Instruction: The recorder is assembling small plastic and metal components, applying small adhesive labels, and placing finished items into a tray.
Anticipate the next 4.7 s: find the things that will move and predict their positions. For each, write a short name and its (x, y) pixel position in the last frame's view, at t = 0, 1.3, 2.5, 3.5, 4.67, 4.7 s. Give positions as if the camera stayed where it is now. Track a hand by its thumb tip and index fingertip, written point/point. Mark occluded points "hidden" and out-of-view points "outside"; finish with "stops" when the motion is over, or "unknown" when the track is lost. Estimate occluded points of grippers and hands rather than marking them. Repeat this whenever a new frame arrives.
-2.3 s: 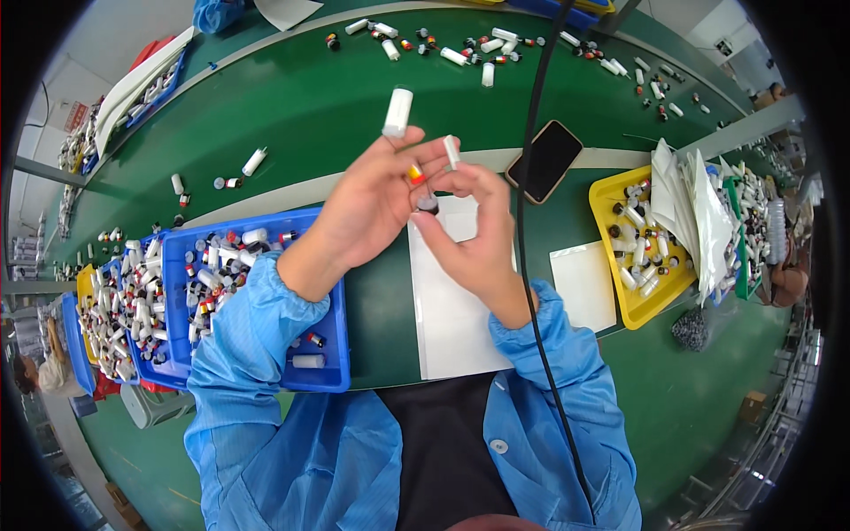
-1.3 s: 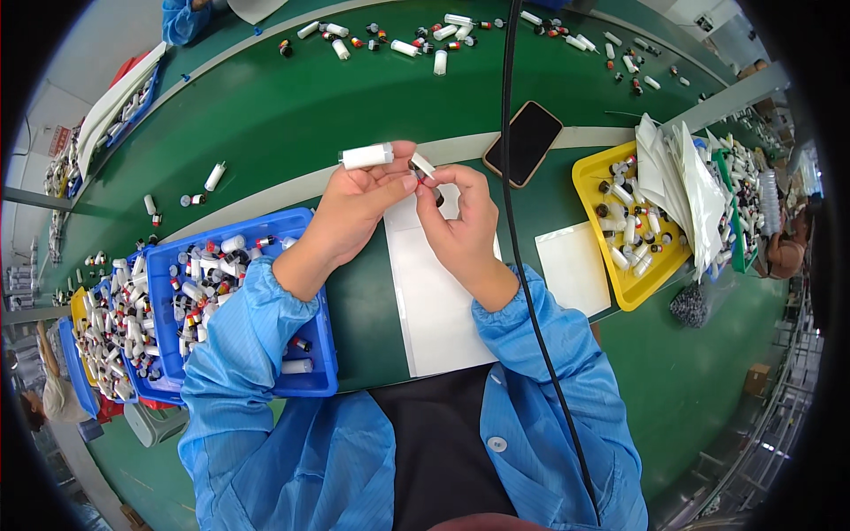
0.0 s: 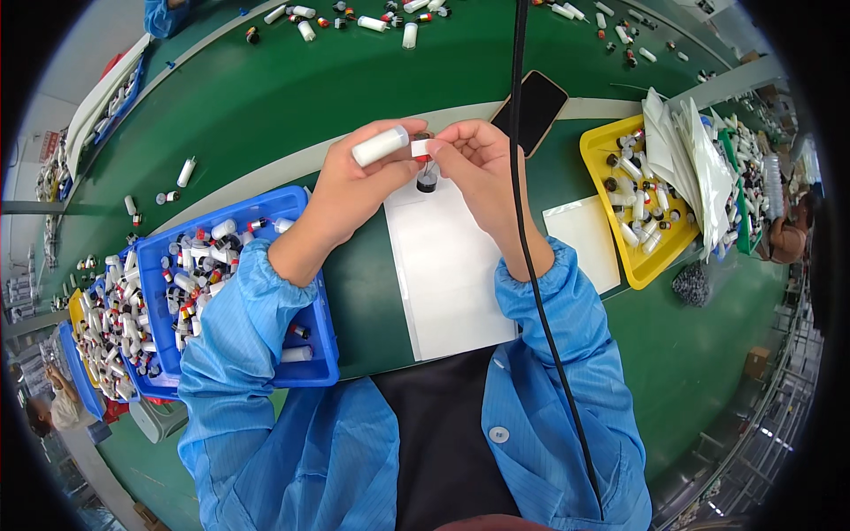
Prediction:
white cylinder component with wired cap: (380, 146) (149, 163) stops
white cylinder component with wired cap: (305, 29) (305, 29) (364, 148) (363, 138) (372, 149) (372, 149)
small white adhesive label: hidden hidden hidden (444, 114) (422, 155) (423, 155)
left hand: (417, 159)/(420, 131) (249, 93)/(234, 77) (346, 128)/(381, 144) (410, 160)/(412, 131) (420, 165)/(425, 133) (420, 165)/(425, 133)
right hand: (434, 147)/(435, 140) (430, 206)/(428, 205) (444, 178)/(446, 167) (427, 161)/(449, 129) (436, 152)/(437, 145) (436, 152)/(437, 145)

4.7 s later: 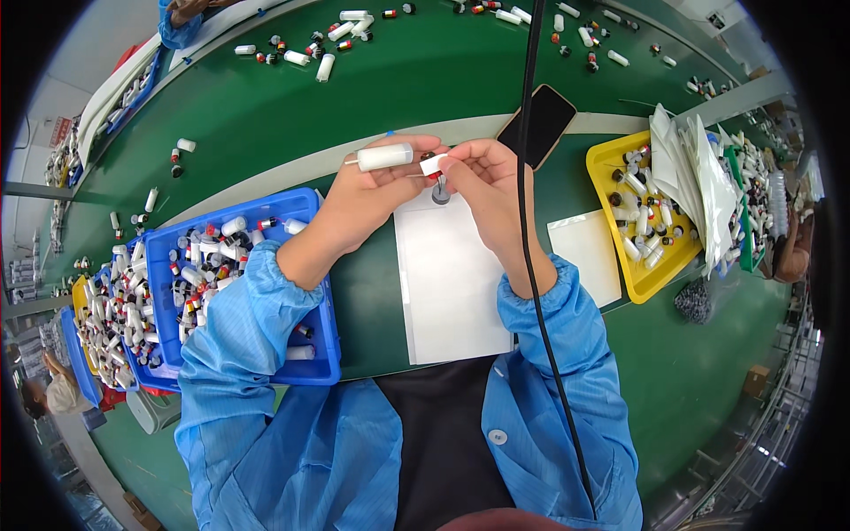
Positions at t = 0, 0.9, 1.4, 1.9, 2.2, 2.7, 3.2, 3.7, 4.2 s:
white cylinder component with wired cap: (385, 157) (280, 96) (198, 149) stops
white cylinder component with wired cap: (325, 68) (325, 68) (325, 68) (290, 78) (395, 148) (393, 137) (418, 105) (418, 116) (430, 121)
small white adhesive label: hidden hidden hidden hidden hidden (437, 138) (468, 127) (463, 157) (451, 164)
left hand: (430, 173)/(436, 143) (248, 128)/(246, 103) (306, 87)/(284, 85) (279, 51)/(310, 65) (379, 110)/(407, 133) (376, 105)/(414, 123) (440, 159)/(445, 133) (437, 160)/(448, 136) (439, 165)/(452, 143)
right hand: (446, 161)/(447, 155) (461, 203)/(453, 188) (465, 205)/(463, 188) (465, 203)/(458, 180) (461, 204)/(464, 195) (432, 195)/(447, 152) (451, 179)/(472, 149) (475, 169)/(479, 159) (469, 163)/(467, 163)

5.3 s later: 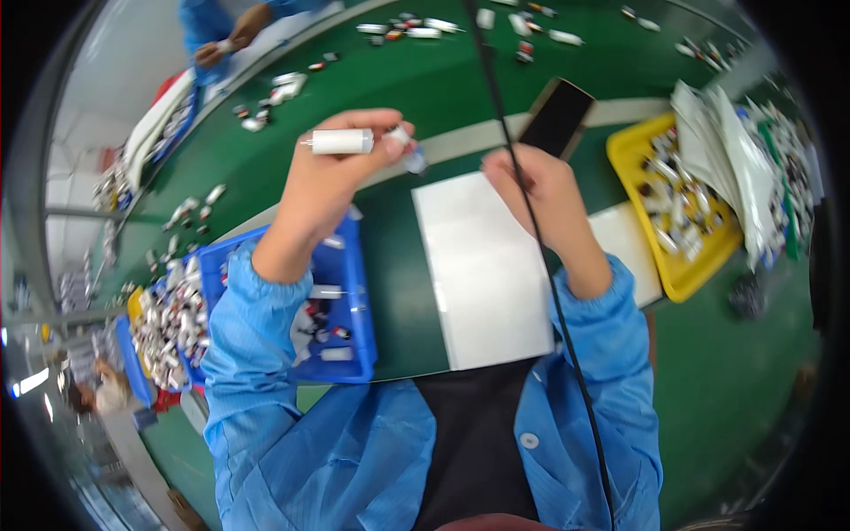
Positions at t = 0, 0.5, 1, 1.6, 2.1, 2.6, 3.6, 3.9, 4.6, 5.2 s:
white cylinder component with wired cap: (341, 141) (231, 196) stops
white cylinder component with wired cap: (252, 125) (252, 125) (212, 141) (298, 101) (416, 136) (441, 122) (442, 137) (444, 140) (448, 164) (255, 168)
small white adhesive label: hidden hidden hidden (494, 123) (478, 127) (497, 133) (478, 175) (478, 174) (481, 179) hidden
left hand: (387, 141)/(387, 114) (249, 158)/(239, 141) (243, 150)/(243, 136) (323, 99)/(354, 92) (412, 129)/(450, 121) (470, 173)/(471, 140) (476, 176)/(485, 143) (479, 177)/(484, 141) (485, 179)/(498, 144) (257, 173)/(250, 154)
right hand: (491, 181)/(492, 173) (496, 208)/(490, 190) (496, 212)/(497, 199) (465, 194)/(502, 139) (465, 189)/(486, 143) (484, 181)/(513, 143) (496, 170)/(492, 167) (492, 167)/(491, 165) (492, 172)/(481, 160) (505, 209)/(504, 195)

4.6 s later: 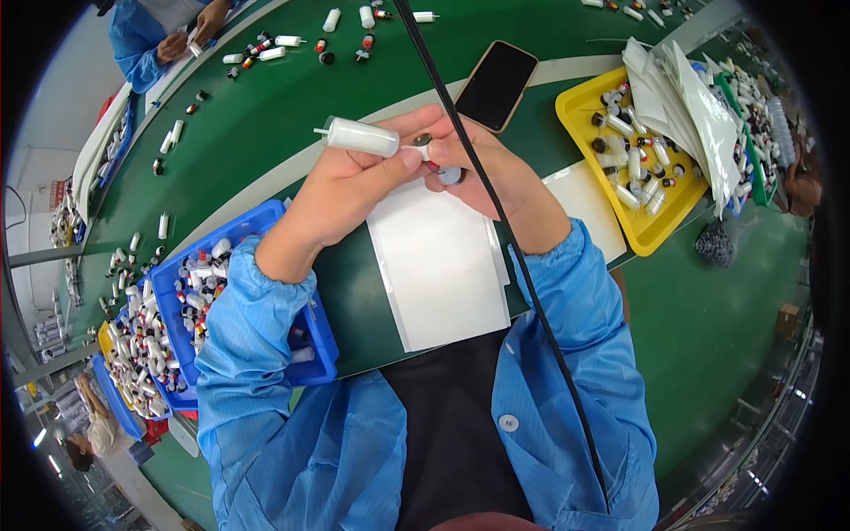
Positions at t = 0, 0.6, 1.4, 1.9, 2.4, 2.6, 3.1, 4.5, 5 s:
white cylinder component with wired cap: (361, 137) (197, 174) (176, 193) (147, 225) stops
white cylinder component with wired cap: (271, 53) (271, 53) (225, 60) (261, 89) (339, 146) (342, 148) (316, 115) (324, 152) (345, 162)
white label sheet: (437, 263) (437, 263) (411, 241) (410, 262) stops
small white adhesive label: hidden hidden hidden hidden hidden (416, 150) (401, 95) (395, 141) (386, 151)
left hand: (422, 151)/(434, 113) (196, 179)/(188, 160) (248, 70)/(244, 77) (288, 90)/(323, 117) (342, 127)/(366, 162) (346, 126)/(369, 163) (337, 125)/(383, 104) (374, 146)/(379, 117) (386, 159)/(392, 131)
right hand: (429, 142)/(418, 131) (451, 181)/(448, 166) (452, 175)/(458, 170) (457, 173)/(454, 164) (430, 170)/(434, 167) (433, 157)/(437, 150) (395, 160)/(408, 110) (409, 142)/(411, 138) (398, 146)/(396, 146)

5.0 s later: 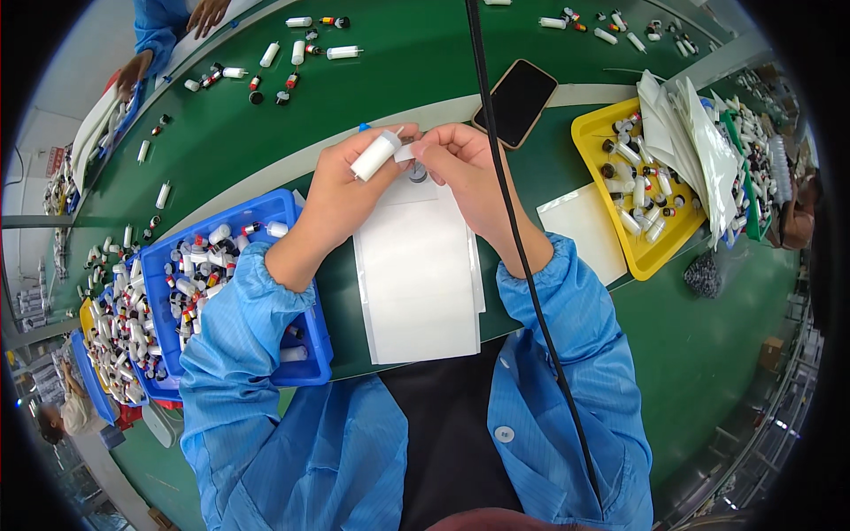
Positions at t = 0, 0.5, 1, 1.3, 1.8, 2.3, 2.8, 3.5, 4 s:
white cylinder component with wired cap: (376, 155) (362, 154) (355, 156) (243, 104) (148, 195) stops
white cylinder component with wired cap: (270, 54) (270, 54) (270, 54) (270, 54) (270, 54) (197, 46) (390, 135) (397, 139) (402, 142)
small white adhesive label: (405, 153) (409, 149) (407, 149) (216, 127) hidden hidden hidden hidden hidden
left hand: (404, 161)/(412, 134) (401, 153)/(408, 130) (393, 157)/(397, 129) (215, 132)/(211, 114) (225, 96)/(219, 90) (232, 58)/(242, 67) (389, 145)/(405, 167) stops
right hand: (418, 149)/(416, 149) (422, 145)/(424, 140) (437, 134)/(426, 136) (455, 187)/(448, 167) (462, 206)/(448, 178) (460, 206)/(449, 177) (457, 202)/(445, 182) (458, 204)/(444, 177) (491, 184)/(495, 178)

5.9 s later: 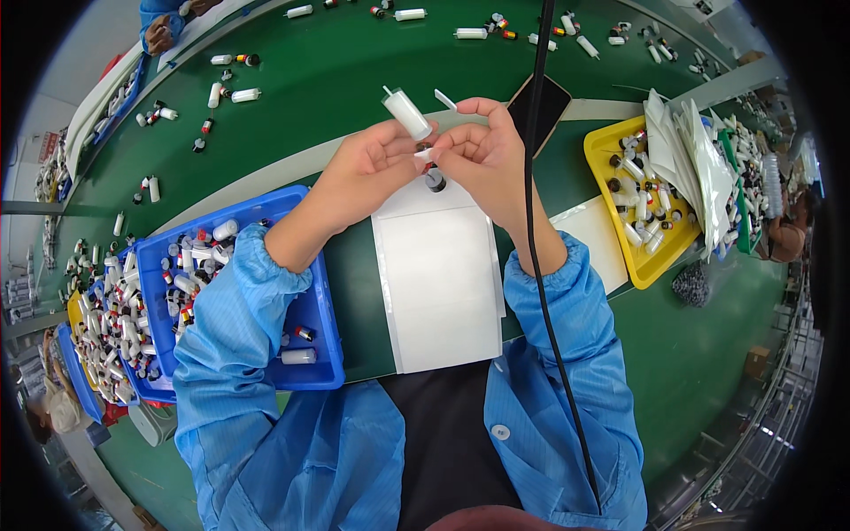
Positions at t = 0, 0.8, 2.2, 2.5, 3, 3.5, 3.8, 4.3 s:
white cylinder component with wired cap: (406, 114) (267, 104) stops
white cylinder component with wired cap: (215, 94) (215, 94) (382, 86) (362, 92) (391, 106) (398, 115) (402, 113) (190, 155)
small white adhesive label: (445, 100) (445, 106) (467, 85) (467, 86) (434, 140) (434, 140) (455, 146) hidden
left hand: (421, 161)/(433, 123) (309, 84)/(302, 63) (428, 123)/(433, 103) (415, 119)/(419, 94) (435, 142)/(443, 113) (437, 147)/(445, 116) (448, 147)/(460, 114) (180, 157)/(178, 142)
right hand: (438, 153)/(454, 108) (453, 129)/(458, 117) (437, 143)/(471, 101) (452, 131)/(474, 100) (448, 135)/(447, 135) (444, 137)/(448, 137) (462, 125)/(451, 106) (455, 178)/(461, 174)

